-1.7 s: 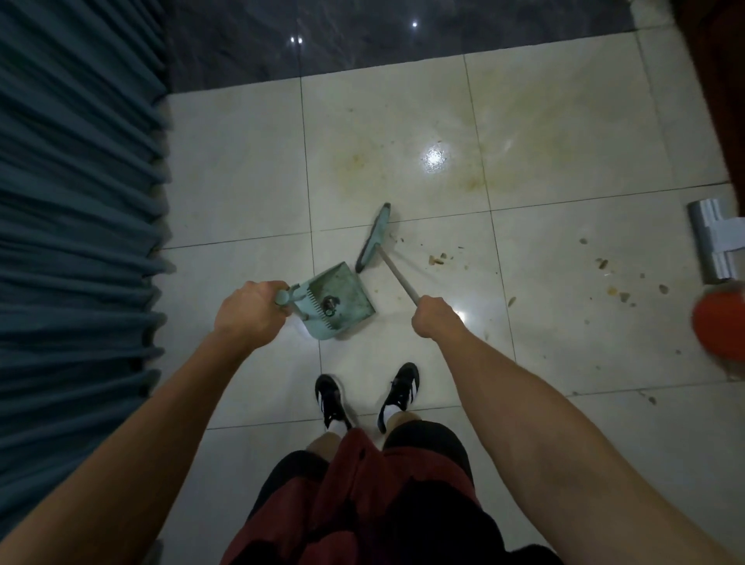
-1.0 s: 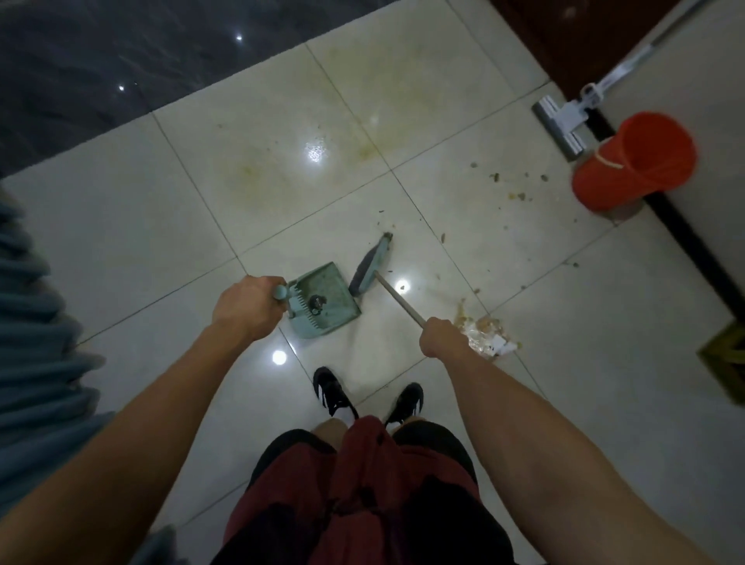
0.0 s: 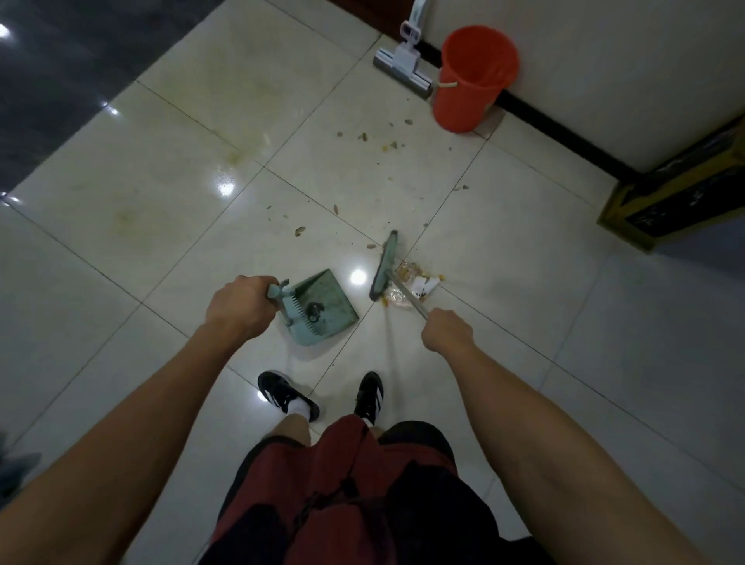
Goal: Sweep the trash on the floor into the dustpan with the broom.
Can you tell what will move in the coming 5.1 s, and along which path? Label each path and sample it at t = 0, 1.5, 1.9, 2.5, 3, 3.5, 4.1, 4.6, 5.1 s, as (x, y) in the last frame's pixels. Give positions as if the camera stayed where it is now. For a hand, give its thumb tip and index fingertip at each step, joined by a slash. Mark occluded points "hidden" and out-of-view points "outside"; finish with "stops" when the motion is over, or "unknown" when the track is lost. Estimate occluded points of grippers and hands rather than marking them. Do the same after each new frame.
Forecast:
green long-handled dustpan: (318, 309) (129, 222) (160, 193) (204, 205) (277, 256) (245, 324) (187, 404) (275, 352) (342, 292)
green broom with metal handle: (395, 280) (180, 181) (227, 168) (287, 210) (376, 253) (303, 267) (248, 341) (353, 293) (417, 259)
left hand: (273, 302)/(276, 301) (74, 234)/(74, 234) (112, 196)/(112, 197) (161, 206)/(163, 207) (232, 253)/(235, 252) (186, 339)/(192, 337) (146, 424)/(150, 420) (233, 367)/(239, 367) (296, 296)/(298, 296)
right hand: (436, 332)/(435, 326) (245, 213)/(249, 216) (282, 203)/(284, 205) (333, 265)/(336, 265) (411, 302)/(412, 299) (377, 330)/(377, 328) (332, 377)/(331, 371) (416, 339)/(414, 335) (466, 317)/(463, 314)

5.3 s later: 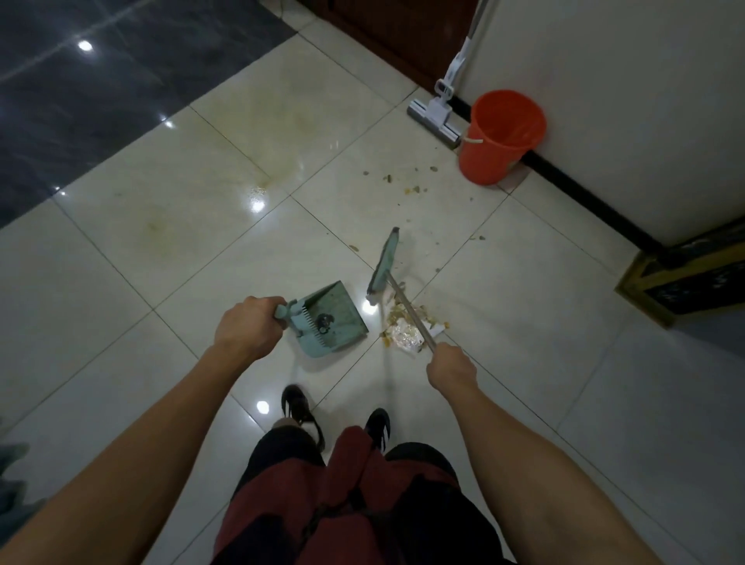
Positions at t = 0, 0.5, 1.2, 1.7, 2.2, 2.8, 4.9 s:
green long-handled dustpan: (327, 320) (229, 256) (225, 173) (247, 177) (299, 202) (336, 186) (337, 120)
green broom with metal handle: (396, 287) (292, 214) (284, 169) (313, 195) (372, 238) (408, 204) (393, 186)
left hand: (282, 320)/(283, 319) (186, 252)/(187, 250) (187, 173)/(190, 174) (216, 170)/(218, 171) (274, 183)/(279, 184) (308, 156)/(309, 156) (317, 97)/(320, 102)
right hand: (440, 362)/(439, 356) (341, 266)/(346, 270) (317, 218)/(319, 223) (332, 249)/(337, 252) (369, 292)/(377, 293) (397, 274)/(403, 275) (367, 232)/(367, 236)

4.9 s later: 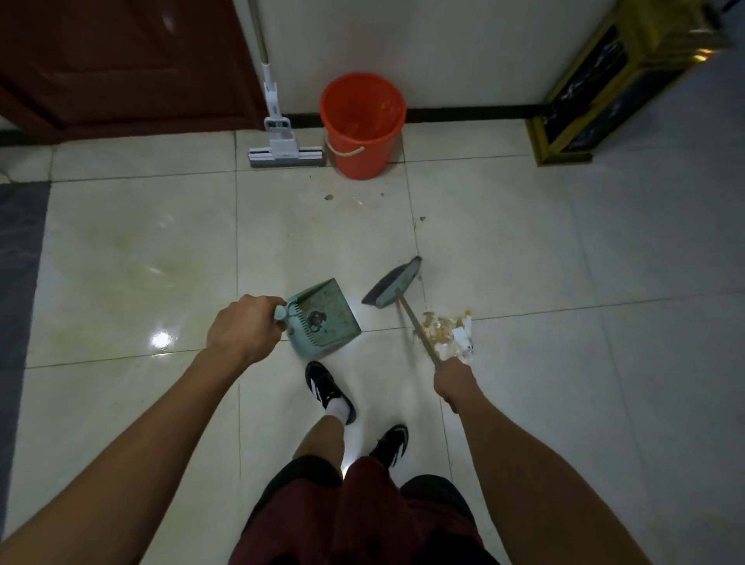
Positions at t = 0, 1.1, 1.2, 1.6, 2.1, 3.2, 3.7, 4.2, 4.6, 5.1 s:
green long-handled dustpan: (320, 319) (346, 268) (326, 241) (259, 174) (244, 151) (364, 215) (418, 269) (415, 295) (399, 301) (403, 294)
green broom with metal handle: (406, 306) (397, 241) (375, 214) (301, 149) (280, 140) (445, 228) (472, 315) (483, 327) (468, 335) (512, 300)
left hand: (278, 320)/(283, 319) (301, 255)/(302, 253) (280, 233)/(281, 232) (215, 175)/(218, 176) (198, 164)/(201, 161) (313, 202)/(315, 200) (376, 248)/(381, 245) (385, 271)/(390, 267) (369, 277)/(374, 274) (372, 273)/(377, 272)
right hand: (443, 377)/(441, 377) (441, 310)/(438, 311) (422, 283)/(418, 284) (353, 205)/(345, 212) (330, 184)/(333, 188) (452, 292)/(453, 295) (459, 397)/(459, 397) (466, 408)/(463, 406) (443, 407)/(442, 408) (460, 396)/(467, 388)

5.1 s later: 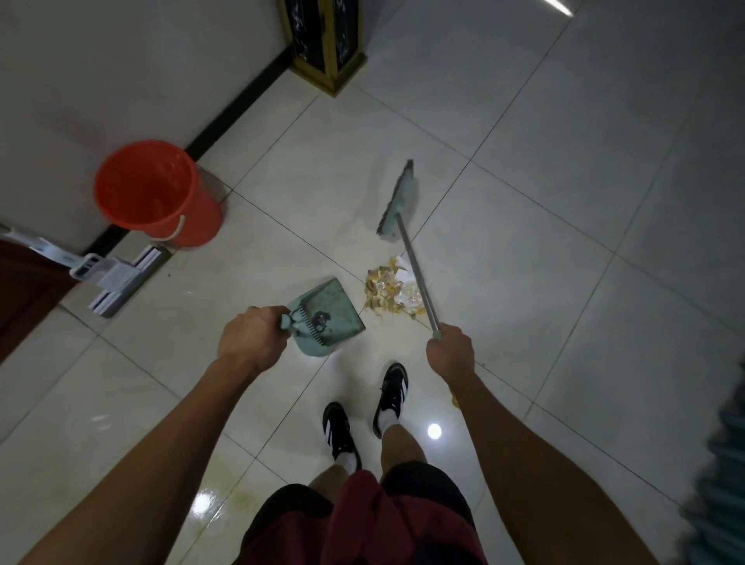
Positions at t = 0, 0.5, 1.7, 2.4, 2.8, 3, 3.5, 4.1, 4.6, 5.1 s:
green long-handled dustpan: (324, 318) (347, 302) (347, 329) (345, 334) (322, 355) (303, 366) (274, 377) (279, 373) (299, 370) (314, 355)
green broom with metal handle: (405, 237) (418, 222) (450, 311) (382, 342) (371, 338) (368, 332) (320, 297) (348, 330) (386, 335) (440, 346)
pile of paper, plastic and food scraps: (396, 288) (396, 288) (396, 288) (350, 322) (326, 337) (309, 347) (284, 357) (286, 362) (309, 360) (327, 347)
left hand: (283, 329)/(286, 323) (304, 321)/(307, 312) (304, 332)/(307, 326) (307, 339)/(311, 334) (286, 358)/(290, 351) (267, 370)/(271, 363) (225, 389)/(228, 385) (233, 377)/(235, 374) (262, 356)/(264, 349) (275, 341)/(276, 337)
right hand: (437, 342)/(438, 329) (452, 307)/(455, 296) (482, 382)/(481, 380) (424, 418)/(421, 422) (428, 411)/(424, 416) (419, 399)/(412, 398) (354, 347)/(353, 350) (382, 386)/(377, 397) (434, 413)/(428, 416) (463, 425)/(468, 420)

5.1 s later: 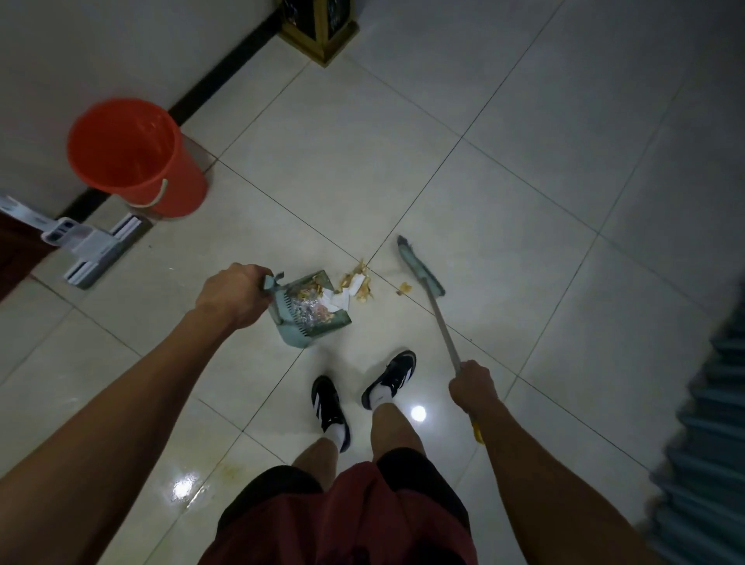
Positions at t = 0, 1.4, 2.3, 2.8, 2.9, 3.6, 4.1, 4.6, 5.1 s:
green long-handled dustpan: (309, 309) (274, 337) (251, 344) (283, 371) (289, 379) (317, 376) (320, 367) (321, 371) (302, 384)
green broom with metal handle: (434, 305) (331, 317) (312, 285) (353, 341) (368, 350) (424, 313) (423, 329) (379, 333) (376, 327)
pile of paper, plastic and food scraps: (322, 301) (276, 331) (254, 336) (286, 362) (294, 369) (322, 367) (323, 360) (325, 361) (305, 374)
left hand: (269, 293)/(269, 289) (230, 338)/(232, 336) (204, 369)/(200, 361) (229, 404)/(230, 398) (239, 413)/(241, 404) (272, 388)/(270, 385) (270, 377)/(267, 380) (279, 374)/(274, 376) (255, 383)/(249, 385)
right hand: (457, 381)/(461, 377) (398, 385)/(392, 392) (341, 337)/(337, 341) (398, 403)/(391, 408) (412, 411)/(406, 413) (465, 408)/(459, 404) (469, 402)/(469, 403) (453, 426)/(450, 409) (435, 400)/(434, 390)

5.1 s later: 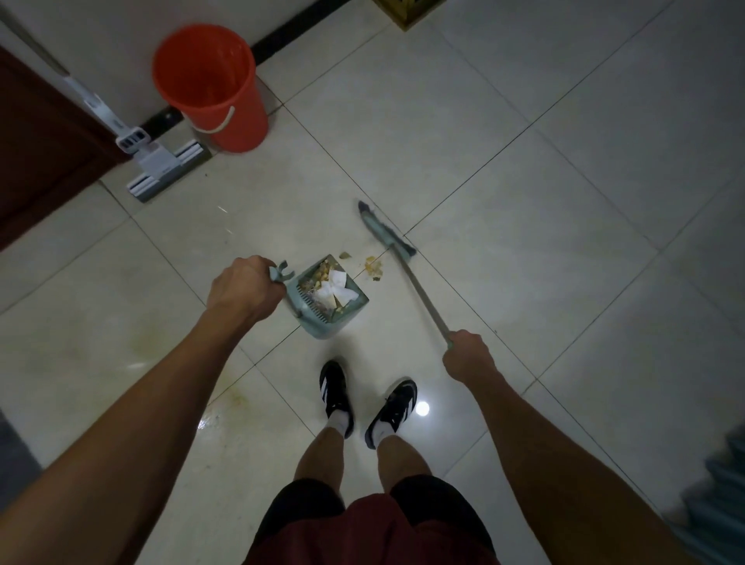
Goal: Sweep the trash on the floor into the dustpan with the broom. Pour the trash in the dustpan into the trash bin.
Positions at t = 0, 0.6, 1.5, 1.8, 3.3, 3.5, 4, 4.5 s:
green long-handled dustpan: (326, 297) (312, 305) (256, 328) (254, 328) (279, 215) (241, 146) outside outside
green broom with metal handle: (407, 269) (357, 306) (339, 272) (335, 301) (375, 189) (364, 145) (287, 42) outside
pile of paper, plastic and food scraps: (331, 290) (311, 295) (259, 314) (257, 314) (274, 197) (233, 126) outside outside
left hand: (282, 283)/(276, 285) (272, 290)/(269, 291) (208, 323)/(209, 323) (209, 325)/(210, 325) (181, 232)/(178, 232) (130, 167)/(121, 174) outside outside
right hand: (453, 351)/(453, 344) (428, 382)/(422, 388) (392, 337)/(396, 326) (372, 355)/(377, 350) (438, 269)/(432, 277) (419, 221)/(415, 229) (350, 119)/(347, 123) (327, 26)/(326, 31)

